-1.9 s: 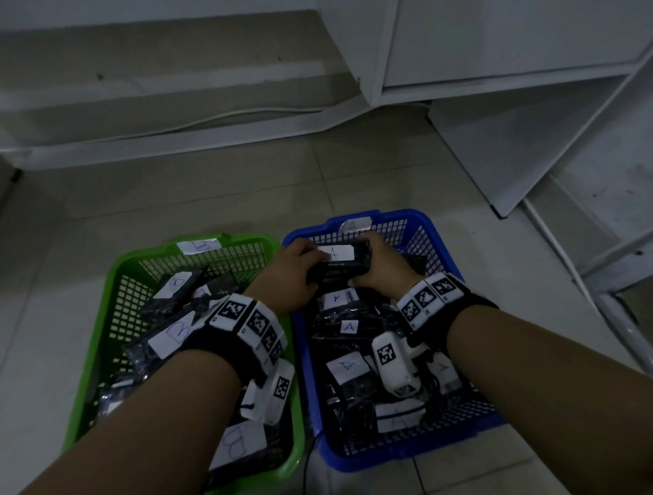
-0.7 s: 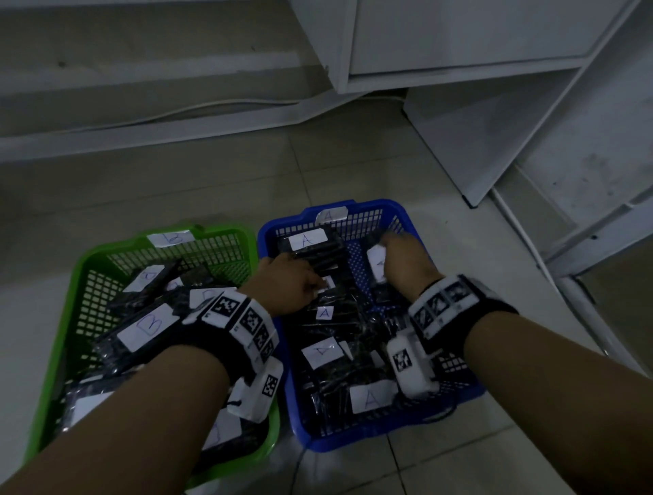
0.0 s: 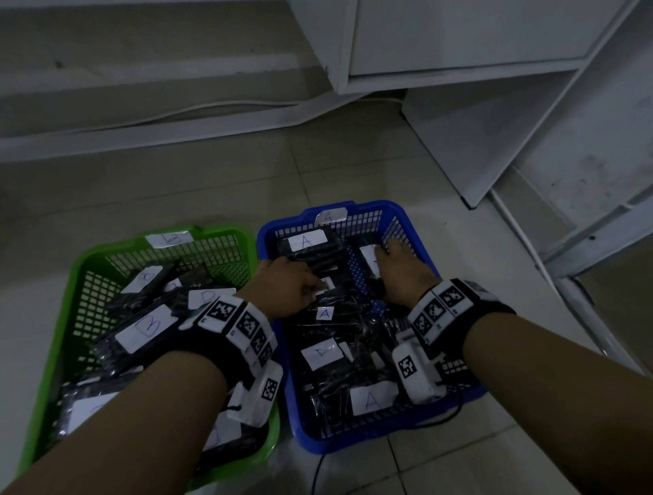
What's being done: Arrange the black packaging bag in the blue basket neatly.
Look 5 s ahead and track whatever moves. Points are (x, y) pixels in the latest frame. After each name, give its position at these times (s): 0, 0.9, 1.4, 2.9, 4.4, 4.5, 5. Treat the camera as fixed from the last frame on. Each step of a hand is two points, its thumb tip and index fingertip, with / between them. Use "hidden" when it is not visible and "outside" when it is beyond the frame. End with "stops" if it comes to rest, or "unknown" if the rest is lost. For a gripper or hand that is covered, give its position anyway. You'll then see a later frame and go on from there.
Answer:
black bag labelled A: (326, 314) (326, 314) (326, 314) (331, 313) (377, 239) (374, 248) (373, 254)
left hand: (317, 291)/(326, 284) (321, 303)/(318, 296) (318, 302)/(319, 296) (327, 327)/(316, 309) (314, 301)/(320, 296) (320, 306)/(323, 300) (328, 372)/(335, 320)
right hand: (383, 287)/(380, 252) (386, 282)/(370, 255) (380, 269)/(382, 235) (327, 287)/(337, 290) (385, 244)/(396, 247) (397, 250)/(401, 245) (372, 283)/(386, 239)

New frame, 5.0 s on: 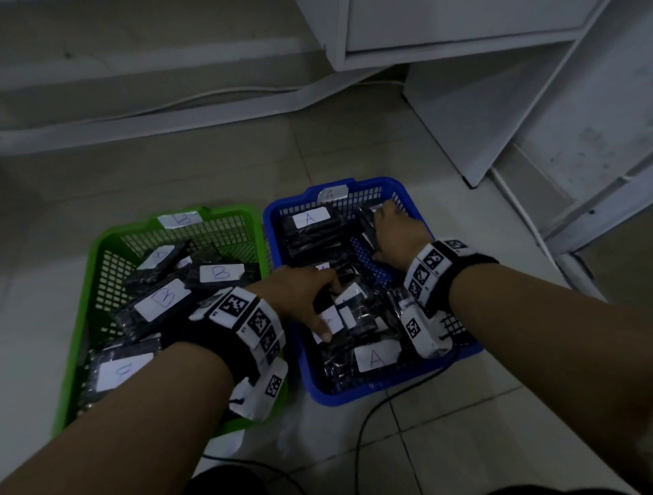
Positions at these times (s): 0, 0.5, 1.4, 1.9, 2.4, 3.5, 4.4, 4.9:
black bag labelled A: (371, 223) (376, 221) (376, 221) (376, 221) (358, 224) (365, 215) (375, 225) (390, 224)
black bag labelled A: (329, 325) (323, 250) stops
black bag labelled A: hidden (334, 313) (334, 313) (334, 313) (334, 313) (334, 313) (334, 313) (339, 294)
left hand: (331, 337)/(337, 292) (295, 239)/(309, 230) (306, 275)/(302, 240) (310, 281)/(306, 249) (314, 278)/(312, 248) (318, 272)/(316, 247) (338, 290)/(339, 273) (330, 313)/(333, 274)
right hand: (373, 259)/(387, 215) (362, 274)/(369, 270) (343, 254)/(341, 253) (365, 276)/(362, 273) (372, 257)/(358, 246) (377, 242)/(366, 228) (383, 252)/(383, 223) (387, 357)/(376, 317)

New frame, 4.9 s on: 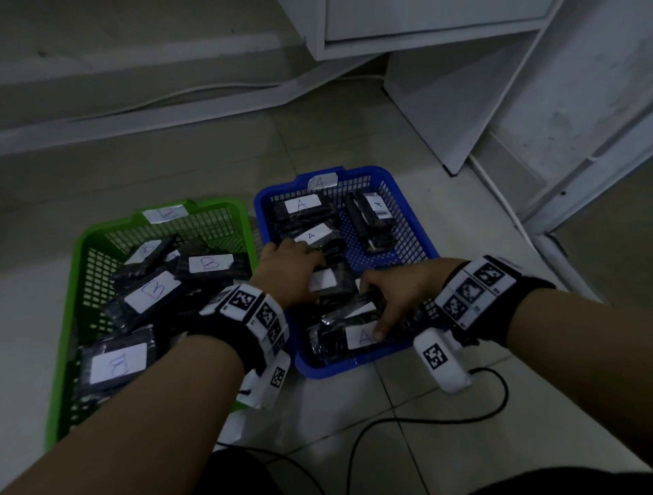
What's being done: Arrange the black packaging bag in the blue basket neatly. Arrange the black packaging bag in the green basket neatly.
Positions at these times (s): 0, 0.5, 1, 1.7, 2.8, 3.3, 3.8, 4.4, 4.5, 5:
black bag labelled A: (357, 336) (344, 322) (334, 335) stops
black bag labelled A: hidden hidden (396, 271) (387, 280) (377, 293) (387, 290) (387, 296) (395, 279) stops
black bag labelled B: (151, 293) (151, 293) (151, 293) (151, 293) (151, 293) (151, 293) (151, 293) (150, 285) (149, 283) (148, 277)
left hand: (320, 300)/(321, 263) (318, 299)/(326, 293) (328, 306)/(332, 300) (319, 297)/(327, 288) (299, 292)/(311, 281) (312, 309)/(322, 294) (305, 299)/(313, 291) (202, 269)/(211, 263) (190, 272)/(192, 261) (168, 293)/(162, 261)
right hand: (377, 338)/(365, 301) (366, 329)/(342, 315) (408, 273)/(422, 275) (382, 297)/(378, 269) (375, 317)/(371, 304) (378, 297)/(380, 269) (388, 296)/(387, 287) (260, 272)/(248, 259) (239, 279)/(230, 263) (221, 278)/(212, 249)

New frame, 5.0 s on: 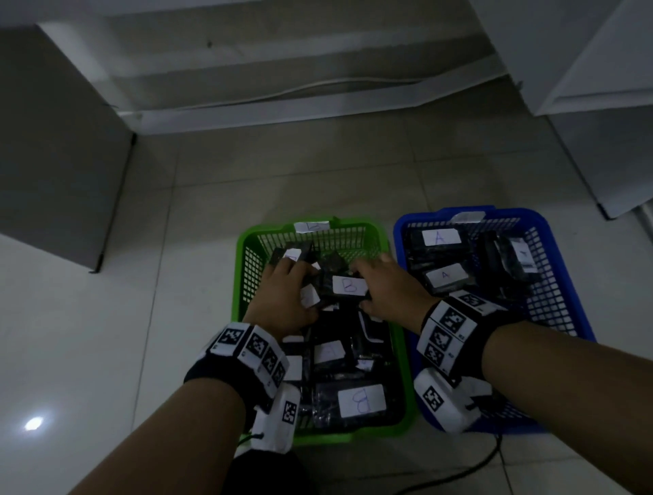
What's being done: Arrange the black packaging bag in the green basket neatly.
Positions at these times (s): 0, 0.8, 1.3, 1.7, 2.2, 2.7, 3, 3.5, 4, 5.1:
black bag labelled B: (348, 287) (321, 281) (312, 296) (337, 252) (322, 277) (329, 247) (293, 264) (297, 252) (336, 237) (332, 250)
black bag labelled B: (290, 256) (293, 262) (292, 260) (283, 259) (267, 245) (267, 239) (254, 247) (258, 253) (275, 247) (282, 246)
black bag labelled B: (307, 296) (297, 283) (309, 290) (319, 297) (319, 297) (319, 297) (319, 297) hidden hidden hidden
left hand: (317, 310)/(310, 276) (283, 257)/(301, 251) (288, 263)/(280, 254) (286, 262)/(275, 251) (251, 251)/(250, 231) (246, 250)/(254, 228) (234, 259)/(242, 240) (234, 260)/(242, 241) (286, 270)/(260, 242) (282, 266)/(269, 239)
right hand: (363, 304)/(354, 272) (324, 297)/(319, 267) (310, 297)/(314, 275) (336, 257)/(338, 247) (322, 284)/(320, 268) (329, 259)/(336, 250) (293, 272)/(296, 259) (295, 266)/(294, 251) (340, 250)/(342, 234) (351, 248)/(339, 230)

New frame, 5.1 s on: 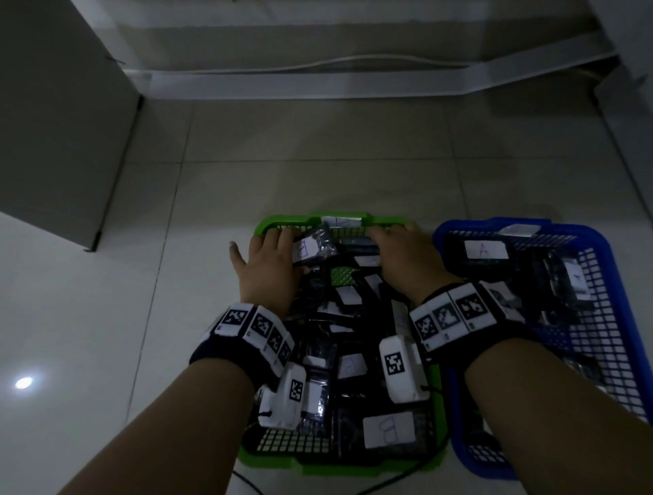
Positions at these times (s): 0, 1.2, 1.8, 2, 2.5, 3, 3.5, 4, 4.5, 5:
black bag labelled B: hidden hidden (355, 298) (361, 291) (340, 247) (356, 249) (364, 248) stops
black bag labelled B: hidden hidden (327, 304) (332, 302) (295, 274) (297, 257) (313, 253) (301, 244) stops
black bag labelled B: hidden hidden hidden hidden hidden hidden hidden (362, 296) (352, 285) (358, 282)
left hand: (304, 265)/(291, 234) (296, 268)/(295, 257) (347, 323)/(344, 292) (346, 310)/(344, 299) (292, 257)/(290, 264) (309, 282)/(291, 267) (303, 265)/(313, 244) (314, 289)/(314, 272) (301, 312)/(307, 302) (306, 320)/(305, 295)
right hand: (384, 252)/(371, 231) (379, 259)/(364, 245) (367, 307)/(372, 288) (370, 305)/(373, 291) (368, 250)/(361, 236) (382, 270)/(372, 254) (377, 281)/(385, 267) (361, 328)/(361, 293) (378, 305)/(351, 292) (349, 318)/(340, 299)

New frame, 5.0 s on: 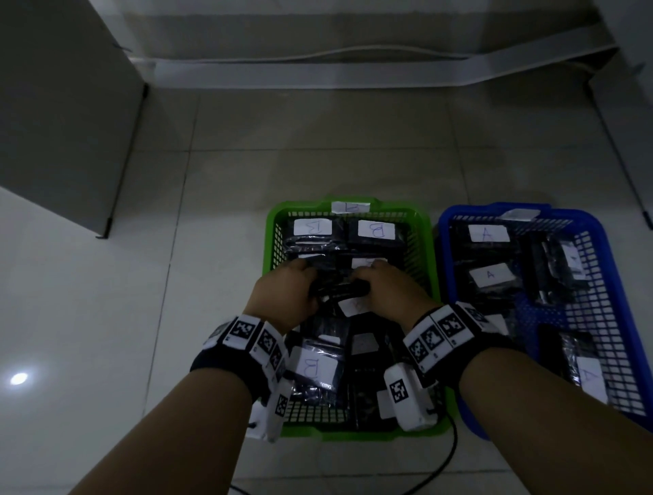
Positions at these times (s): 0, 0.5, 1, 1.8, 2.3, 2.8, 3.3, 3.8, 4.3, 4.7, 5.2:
black bag with red B label: (354, 306) (354, 306) (354, 306) (360, 288) (366, 266) (366, 270) (365, 270) (361, 275) stops
black bag labelled B: hidden hidden hidden (314, 293) (311, 297) (317, 295) (317, 295) (303, 314) stops
black bag labelled B: hidden hidden hidden hidden hidden hidden hidden (338, 308) (334, 317) (329, 333) (370, 282)
black bag with white label: hidden hidden hidden hidden hidden hidden hidden (305, 307) (306, 318) (305, 325) (302, 271)
left hand: (319, 300)/(317, 277) (319, 307)/(321, 285) (307, 305)/(304, 285) (309, 293)/(309, 284) (299, 284)/(302, 276) (297, 295)/(297, 278) (308, 300)/(305, 281) (303, 316)/(304, 293) (303, 329)/(305, 315) (299, 302)/(307, 296) (267, 262)/(280, 250)
right hand: (359, 299)/(349, 281) (379, 288)/(386, 271) (386, 279)/(372, 257) (357, 314)/(352, 275) (380, 285)/(369, 248) (389, 290)/(369, 259) (389, 289)/(370, 266) (349, 314)/(342, 303) (339, 319)/(340, 315) (330, 345)/(339, 336) (394, 256)/(392, 250)

